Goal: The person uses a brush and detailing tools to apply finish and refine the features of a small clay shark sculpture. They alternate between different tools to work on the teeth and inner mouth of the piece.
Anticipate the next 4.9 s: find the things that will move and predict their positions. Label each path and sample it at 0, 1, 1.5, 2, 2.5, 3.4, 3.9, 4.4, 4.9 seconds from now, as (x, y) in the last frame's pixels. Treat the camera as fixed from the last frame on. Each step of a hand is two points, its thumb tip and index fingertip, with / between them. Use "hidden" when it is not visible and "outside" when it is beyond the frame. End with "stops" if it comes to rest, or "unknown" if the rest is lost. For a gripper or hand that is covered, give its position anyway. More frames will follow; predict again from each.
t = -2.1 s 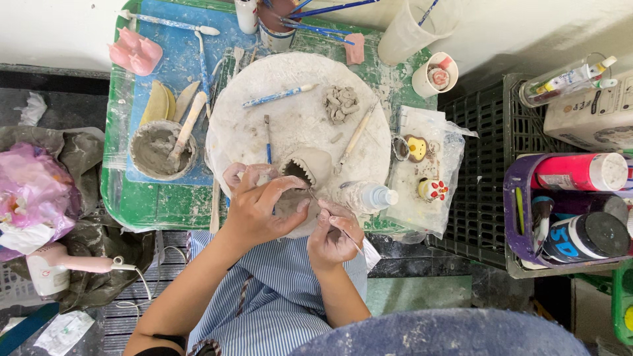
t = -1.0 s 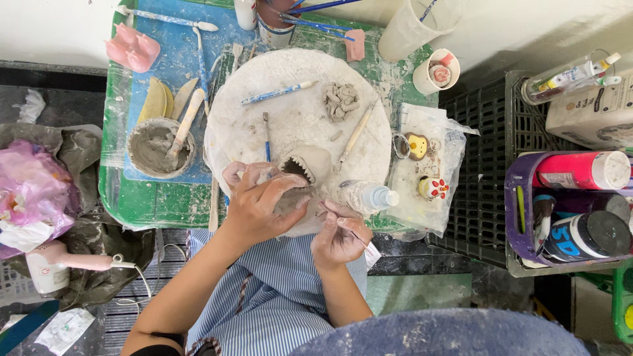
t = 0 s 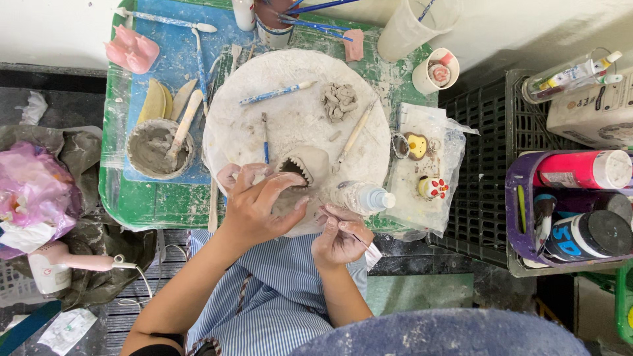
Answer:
clay shark sculpture: (302, 166) (302, 166) (302, 166) (307, 168) (308, 170) (311, 169) (323, 167) (332, 158) (332, 158)
pink needle tool: (346, 228) (344, 227) (346, 224) (364, 225) (365, 223) (370, 227) (393, 216) (365, 236) (370, 227)
left hand: (301, 197)/(296, 179) (295, 199)/(289, 181) (284, 201)/(283, 184) (309, 197)/(305, 187) (302, 199)/(301, 185) (289, 204)/(289, 185) (306, 201)/(305, 179) (313, 203)/(313, 186) (319, 212)/(320, 191)
right hand: (333, 217)/(348, 223) (328, 216)/(344, 220) (326, 215)/(341, 217) (351, 219)/(364, 219) (353, 217)/(366, 218) (350, 217)/(365, 218) (378, 212)/(391, 210) (351, 227)/(367, 227) (357, 211)/(364, 214)

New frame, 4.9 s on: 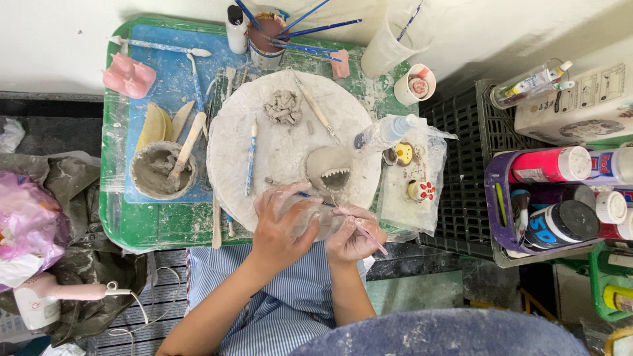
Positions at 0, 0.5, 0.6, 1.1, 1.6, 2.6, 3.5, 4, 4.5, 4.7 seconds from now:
pink needle tool: (364, 231) (368, 231) (368, 233) (389, 231) (342, 223) (270, 152) stops
thin blue paintbrush: (305, 196) (305, 196) (305, 196) (305, 196) (305, 196) (303, 201) (431, 21) stops
blue brush with white tip: (251, 158) (251, 158) (251, 158) (251, 158) (251, 158) (251, 158) (260, 142) (359, 229) stops
left hand: (316, 220)/(316, 200) (314, 217)/(315, 199) (313, 217)/(314, 199) (282, 209)/(281, 188) (270, 195)/(266, 180) (252, 174)/(237, 149) (263, 171)/(253, 152) (343, 264)/(333, 222) (332, 203)/(333, 178) (331, 204)/(332, 180)
right hand: (351, 217)/(358, 219) (353, 215)/(366, 221) (353, 216)/(366, 223) (383, 214)/(385, 200) (341, 231)/(342, 210) (321, 215)/(317, 199) (428, 34)/(441, 7) (345, 226)/(353, 225) (351, 233)/(349, 225) (350, 232)/(348, 222)

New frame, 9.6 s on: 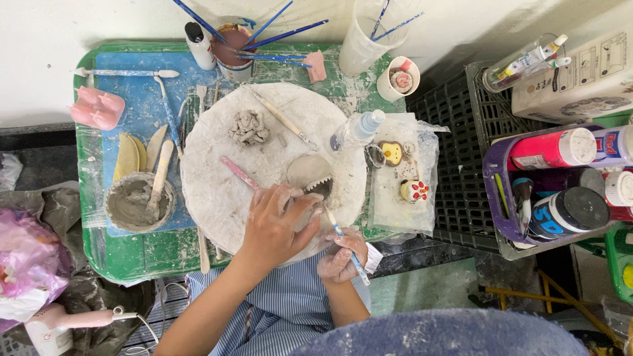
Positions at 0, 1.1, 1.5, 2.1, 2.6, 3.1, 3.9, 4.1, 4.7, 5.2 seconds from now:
round white turntable: (273, 174) (273, 174) (273, 174) (273, 174) (273, 174) (275, 177) (290, 196) (288, 200) (282, 193) (282, 189)
clay shark sculpture: (311, 177) (311, 177) (311, 177) (311, 177) (311, 177) (309, 182) (309, 193) (305, 195) (310, 181) (310, 178)
blue brush with white tip: (347, 245) (341, 250) (340, 248) (339, 246) (341, 246) (359, 224) (353, 234) (353, 236) (350, 227) (349, 226)
left hand: (316, 218)/(313, 196) (300, 216)/(304, 197) (301, 216)/(304, 197) (307, 218)/(306, 198) (304, 217)/(306, 198) (285, 208)/(281, 191) (264, 250)/(259, 240) (269, 259)/(260, 245) (284, 263)/(276, 249) (284, 262)/(273, 250)
right hand: (345, 250)/(341, 240) (335, 249)/(334, 241) (336, 249)/(335, 240) (334, 246)/(333, 237) (337, 248)/(336, 238) (360, 223)/(357, 218) (352, 232)/(353, 226) (342, 232)/(350, 230) (343, 222)/(351, 218) (341, 221)/(350, 218)

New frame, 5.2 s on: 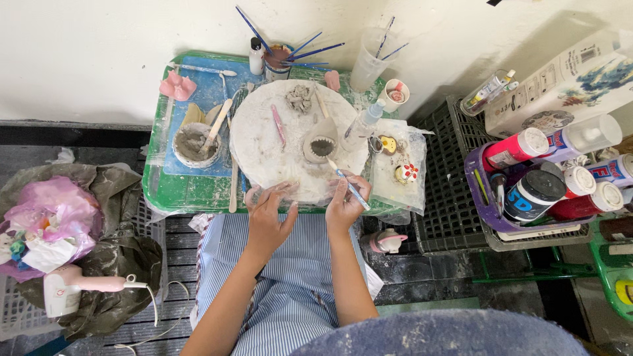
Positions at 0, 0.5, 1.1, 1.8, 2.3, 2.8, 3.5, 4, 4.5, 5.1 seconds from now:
left hand: (294, 205)/(286, 192) (294, 205)/(288, 193) (294, 204)/(286, 193) (307, 205)/(303, 191) (303, 179)/(296, 165) stops

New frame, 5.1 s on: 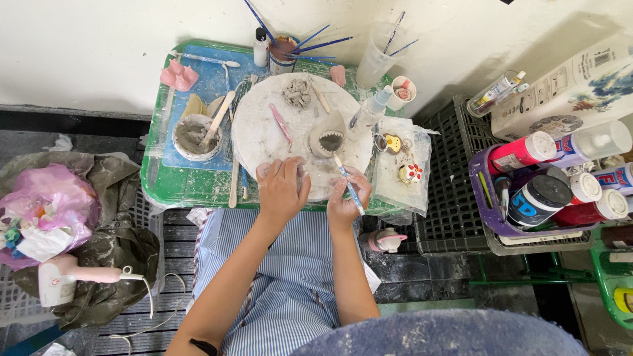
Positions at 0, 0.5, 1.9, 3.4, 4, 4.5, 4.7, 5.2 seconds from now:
right hand: (342, 178)/(352, 177) (337, 180)/(346, 180) (341, 176)/(350, 175) (344, 170)/(353, 166) stops

